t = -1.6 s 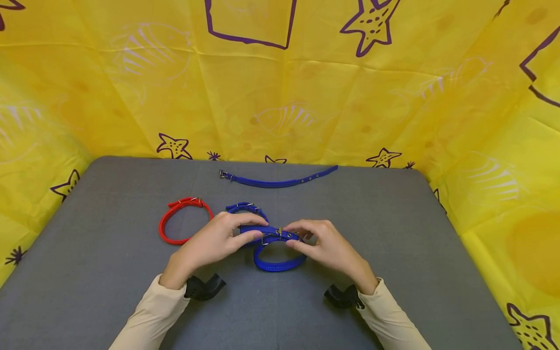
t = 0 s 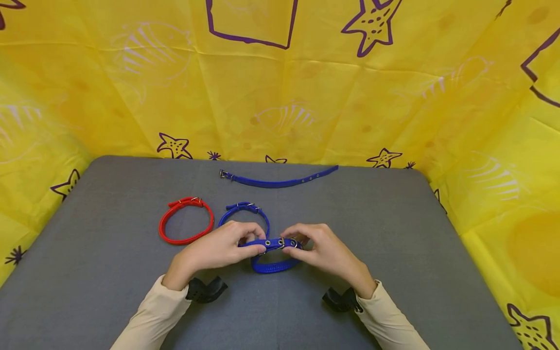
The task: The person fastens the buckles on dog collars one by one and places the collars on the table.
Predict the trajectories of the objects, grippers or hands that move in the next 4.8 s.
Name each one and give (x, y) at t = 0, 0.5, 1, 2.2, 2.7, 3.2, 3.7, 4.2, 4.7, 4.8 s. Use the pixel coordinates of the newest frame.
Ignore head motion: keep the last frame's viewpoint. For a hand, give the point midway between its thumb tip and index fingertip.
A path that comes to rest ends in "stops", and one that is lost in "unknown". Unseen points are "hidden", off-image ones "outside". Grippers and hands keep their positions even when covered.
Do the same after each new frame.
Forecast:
left hand: (260, 252) (262, 251) (266, 249) (266, 244) (265, 240) (266, 242) (279, 247) (277, 244) stops
right hand: (279, 247) (279, 248) (278, 248) (278, 243) (282, 241) (284, 239) (282, 240) (281, 236) (287, 234) (287, 235)

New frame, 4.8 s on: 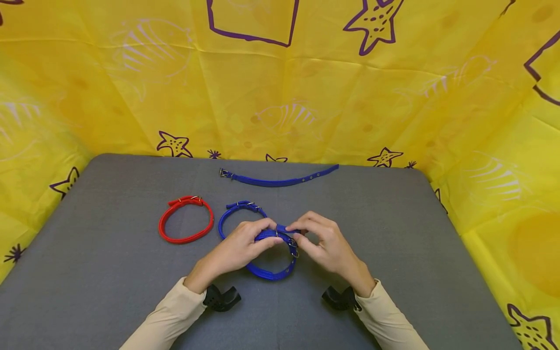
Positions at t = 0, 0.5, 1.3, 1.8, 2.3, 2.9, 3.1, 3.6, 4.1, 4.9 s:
blue dog collar: (271, 253) (270, 253) (273, 248) (283, 245) (292, 238) (294, 227) stops
left hand: (277, 242) (278, 241) (276, 233) (273, 234) (273, 228) (262, 210) (252, 201) (235, 183) (222, 172) (223, 177)
right hand: (288, 235) (285, 238) (283, 237) (292, 230) (299, 222) (301, 212) (304, 208) (312, 193) (319, 180) (326, 177)

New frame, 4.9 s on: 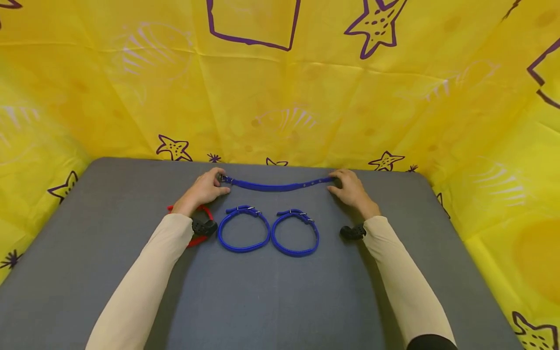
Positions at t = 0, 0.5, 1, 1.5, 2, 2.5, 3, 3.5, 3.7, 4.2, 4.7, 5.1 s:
blue dog collar: (278, 188) (278, 195) (278, 193) (281, 199) (281, 209) (279, 225) (280, 247) (281, 254) (282, 264) stops
left hand: (223, 181) (222, 188) (220, 185) (220, 190) (217, 200) (213, 209) (216, 213) (219, 221) (220, 226) (224, 237) (226, 239) (232, 237)
right hand: (327, 181) (332, 188) (333, 188) (341, 195) (346, 204) (346, 216) (340, 225) (339, 232) (339, 235) (333, 230) (326, 233) (322, 232)

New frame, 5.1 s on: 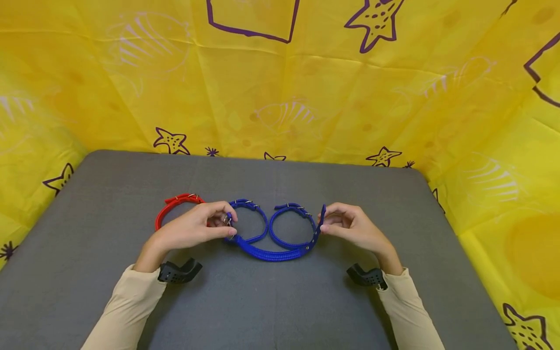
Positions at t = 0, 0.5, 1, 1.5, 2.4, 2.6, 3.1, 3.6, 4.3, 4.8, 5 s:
left hand: (231, 230) (242, 224) (246, 223) (253, 227) (260, 222) (260, 222) (259, 220) (266, 224) (266, 231) (272, 237) (274, 241)
right hand: (320, 227) (313, 225) (309, 227) (302, 231) (293, 236) (292, 236) (291, 237) (289, 238) (288, 241) (285, 246) (283, 246)

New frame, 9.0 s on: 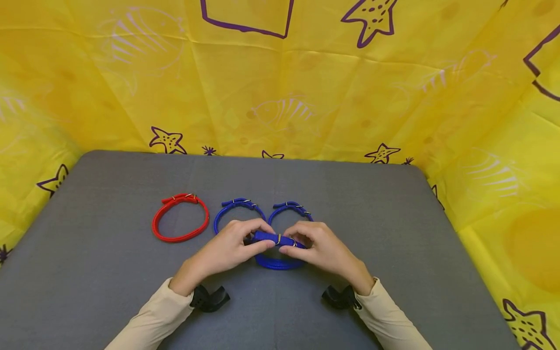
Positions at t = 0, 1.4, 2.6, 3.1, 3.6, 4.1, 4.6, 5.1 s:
left hand: (271, 243) (271, 242) (261, 248) (259, 253) (257, 258) (258, 259) (257, 262) (261, 257)

